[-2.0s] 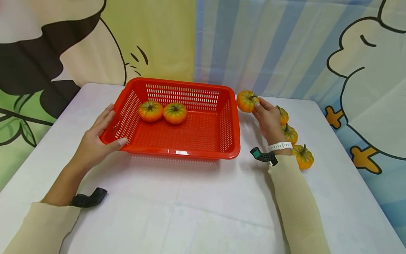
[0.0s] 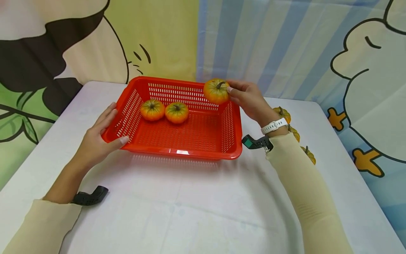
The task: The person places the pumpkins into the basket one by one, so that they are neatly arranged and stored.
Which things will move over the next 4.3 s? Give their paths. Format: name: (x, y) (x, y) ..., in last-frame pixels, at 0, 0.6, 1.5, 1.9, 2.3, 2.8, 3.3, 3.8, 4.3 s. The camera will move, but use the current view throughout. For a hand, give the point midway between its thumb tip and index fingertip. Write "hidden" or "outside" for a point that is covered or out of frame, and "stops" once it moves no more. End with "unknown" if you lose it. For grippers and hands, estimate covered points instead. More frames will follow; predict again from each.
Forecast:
small orange pumpkin: (217, 92) (203, 97) (198, 106) (199, 112) stops
right hand: (224, 84) (209, 88) (202, 97) (202, 102) (201, 104) (200, 105) (201, 103) (201, 103) (202, 95)

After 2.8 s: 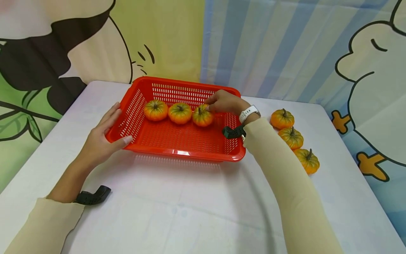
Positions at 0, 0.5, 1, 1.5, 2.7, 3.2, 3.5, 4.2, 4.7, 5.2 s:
right hand: (203, 106) (204, 104) (204, 103) (206, 96) (218, 90) (229, 87) (233, 92) (241, 115) (252, 134) (277, 141)

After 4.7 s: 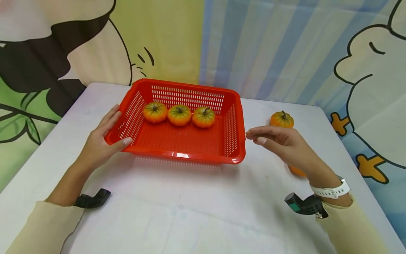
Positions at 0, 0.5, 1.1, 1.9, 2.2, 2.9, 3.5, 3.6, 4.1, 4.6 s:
small orange pumpkin: (297, 169) (297, 169) (297, 169) (297, 169) (304, 164) (303, 165) (293, 164) (289, 163) (281, 156) (274, 150)
right hand: (252, 136) (277, 143) (310, 146) (317, 156) (315, 158) (311, 160) (300, 158) (298, 157) (288, 149) (280, 140)

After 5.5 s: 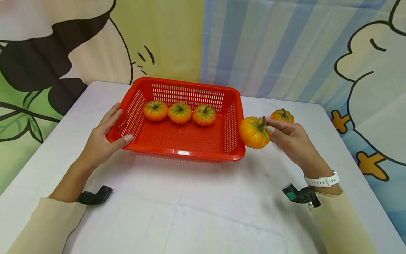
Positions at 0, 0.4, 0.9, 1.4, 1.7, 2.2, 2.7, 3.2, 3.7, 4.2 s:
small orange pumpkin: (255, 132) (240, 124) (217, 114) (200, 105) (190, 104) (176, 104) (166, 108) (159, 110) (152, 116) (151, 119)
right hand: (263, 124) (249, 115) (225, 104) (207, 95) (196, 93) (180, 93) (167, 97) (161, 99) (152, 106) (151, 108)

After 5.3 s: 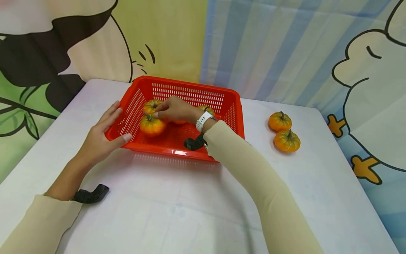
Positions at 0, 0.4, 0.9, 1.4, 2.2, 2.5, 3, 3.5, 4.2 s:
small orange pumpkin: (153, 125) (154, 137) (162, 137) (157, 138) (146, 135) stops
right hand: (151, 115) (151, 127) (160, 129) (158, 129) (158, 128) (157, 129) (159, 124) (162, 115) (189, 100)

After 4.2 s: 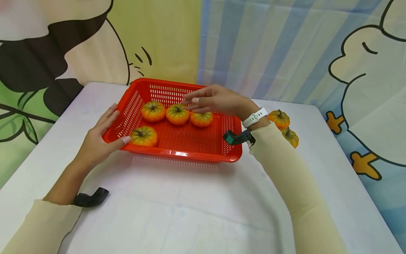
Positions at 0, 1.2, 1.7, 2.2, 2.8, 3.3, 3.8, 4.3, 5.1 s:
small orange pumpkin: (289, 138) (289, 138) (289, 138) (289, 138) (289, 138) (289, 138) (285, 138) (285, 139) (277, 138)
right hand: (185, 101) (240, 99) (260, 105) (283, 109) (300, 122) (294, 130) (292, 132) (292, 132) (285, 132)

